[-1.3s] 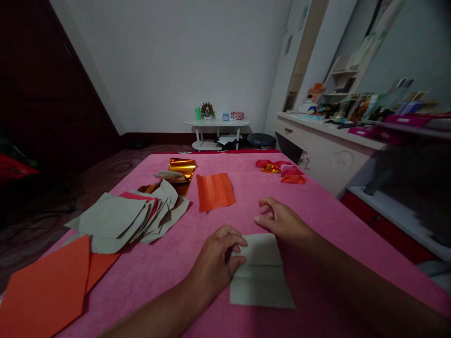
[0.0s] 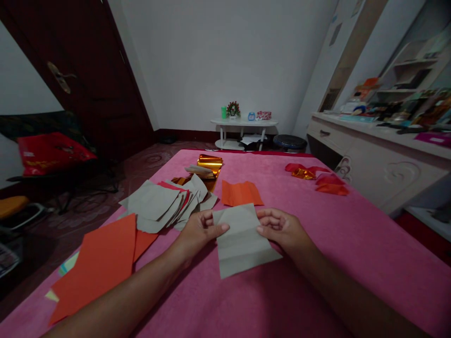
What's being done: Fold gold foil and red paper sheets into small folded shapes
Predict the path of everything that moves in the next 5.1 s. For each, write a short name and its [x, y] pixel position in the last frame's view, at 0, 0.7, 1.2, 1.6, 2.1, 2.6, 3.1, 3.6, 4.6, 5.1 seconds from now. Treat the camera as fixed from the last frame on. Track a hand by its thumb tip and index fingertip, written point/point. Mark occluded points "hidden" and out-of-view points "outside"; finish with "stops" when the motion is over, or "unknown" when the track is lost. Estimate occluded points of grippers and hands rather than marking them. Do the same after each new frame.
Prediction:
gold foil sheet with gray backing: [243, 239] [243, 230] [243, 241] [241, 240] [241, 238] [241, 246] [237, 241] [244, 248] [241, 243] [238, 243]
left hand: [232, 227]/[229, 223] [218, 237]/[221, 245] [217, 231]/[229, 221] [222, 231]/[227, 227] [220, 231]/[225, 229] [222, 234]/[222, 236] [218, 234]/[224, 235] [218, 240]/[227, 245] [223, 228]/[223, 232] [220, 236]/[227, 232]
right hand: [257, 227]/[255, 217] [279, 230]/[271, 239] [276, 230]/[270, 244] [273, 232]/[266, 234] [270, 234]/[260, 232] [266, 231]/[269, 230] [265, 237]/[263, 228] [272, 234]/[267, 235] [260, 229]/[259, 231] [263, 241]/[248, 239]

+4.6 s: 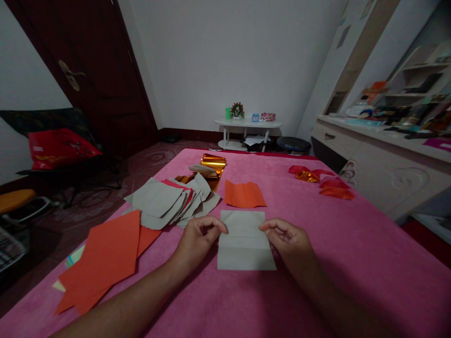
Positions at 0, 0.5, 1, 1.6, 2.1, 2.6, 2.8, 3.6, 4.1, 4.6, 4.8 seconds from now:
gold foil sheet with gray backing: [245, 241] [241, 242] [240, 243] [241, 235] [244, 235] [252, 231] [249, 247] [242, 242] [242, 241] [246, 241] [246, 240]
left hand: [226, 227]/[225, 231] [222, 235]/[229, 232] [216, 253]/[238, 248] [227, 236]/[227, 238] [234, 246]/[238, 245] [249, 242]/[250, 241] [242, 243]/[247, 254] [236, 276]/[248, 270] [236, 270]/[246, 267] [240, 258]/[241, 266] [239, 260]/[238, 266]
right hand: [263, 229]/[262, 231] [265, 242]/[250, 239] [268, 272]/[252, 251] [257, 235]/[260, 246] [263, 235]/[256, 241] [269, 247]/[254, 237] [266, 261]/[259, 262] [256, 263]/[256, 269] [258, 265]/[260, 270] stops

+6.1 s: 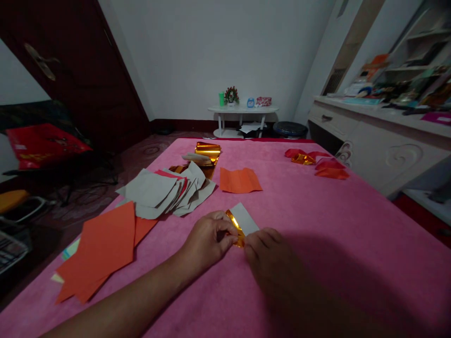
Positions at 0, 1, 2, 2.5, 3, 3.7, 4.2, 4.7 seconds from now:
gold foil sheet with gray backing: [241, 223] [247, 240] [255, 229] [248, 217] [249, 217] [250, 233] stops
left hand: [234, 237]/[240, 241] [230, 237]/[248, 237] [258, 256]/[262, 246] [257, 242]/[257, 243] [257, 240]/[259, 237] [245, 253]/[250, 252] [248, 263]/[251, 253] [249, 269]/[255, 257]
right hand: [249, 251]/[244, 254] [260, 220]/[254, 232] [264, 220]/[252, 220] [266, 227]/[254, 227] [281, 235]/[270, 238] [271, 260]/[263, 258] [276, 257]/[258, 249] [260, 245]/[263, 250]

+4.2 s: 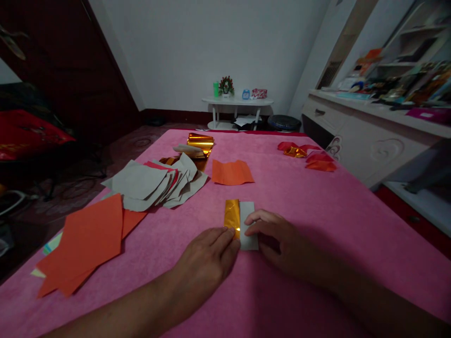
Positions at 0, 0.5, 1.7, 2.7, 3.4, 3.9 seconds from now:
gold foil sheet with gray backing: [240, 223] [239, 221] [237, 224] [263, 243] [262, 251] [237, 235]
left hand: [238, 251]/[241, 242] [238, 257]/[245, 245] [242, 263]/[246, 255] [246, 239]/[237, 234] [248, 232]/[248, 223] [237, 213]/[236, 209]
right hand: [264, 244]/[247, 238] [250, 234]/[253, 239] [228, 201]/[230, 192] [274, 228]/[271, 223] [253, 227]/[256, 234] [265, 229]/[251, 222]

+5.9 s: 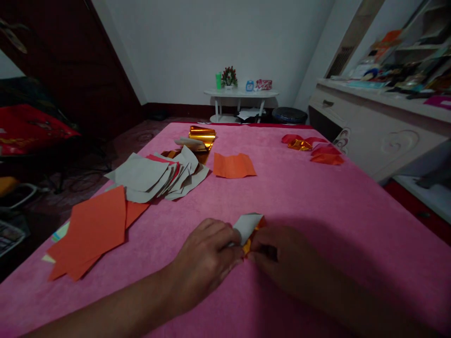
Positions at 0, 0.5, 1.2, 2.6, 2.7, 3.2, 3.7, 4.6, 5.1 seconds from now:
left hand: [243, 260]/[246, 255] [235, 265]/[245, 261] [241, 264]/[245, 261] [226, 240]/[243, 240] [230, 242]/[246, 238] [231, 268]/[244, 257] [244, 251]/[249, 252] [238, 240]/[248, 240] [237, 238]/[247, 243]

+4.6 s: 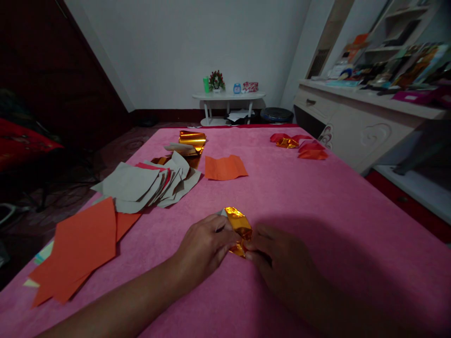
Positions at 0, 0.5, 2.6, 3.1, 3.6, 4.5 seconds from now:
gold foil sheet with gray backing: [238, 231] [237, 228] [246, 226] [247, 220] [247, 220] [234, 204]
left hand: [233, 240]/[243, 239] [231, 239]/[242, 242] [233, 234]/[239, 231] [236, 217]/[233, 226] [239, 221]/[235, 212] [226, 196]/[220, 209]
right hand: [255, 250]/[246, 255] [248, 258]/[237, 258] [270, 238]/[256, 230] [266, 221]/[265, 231] [264, 220]/[262, 221] [246, 199]/[251, 211]

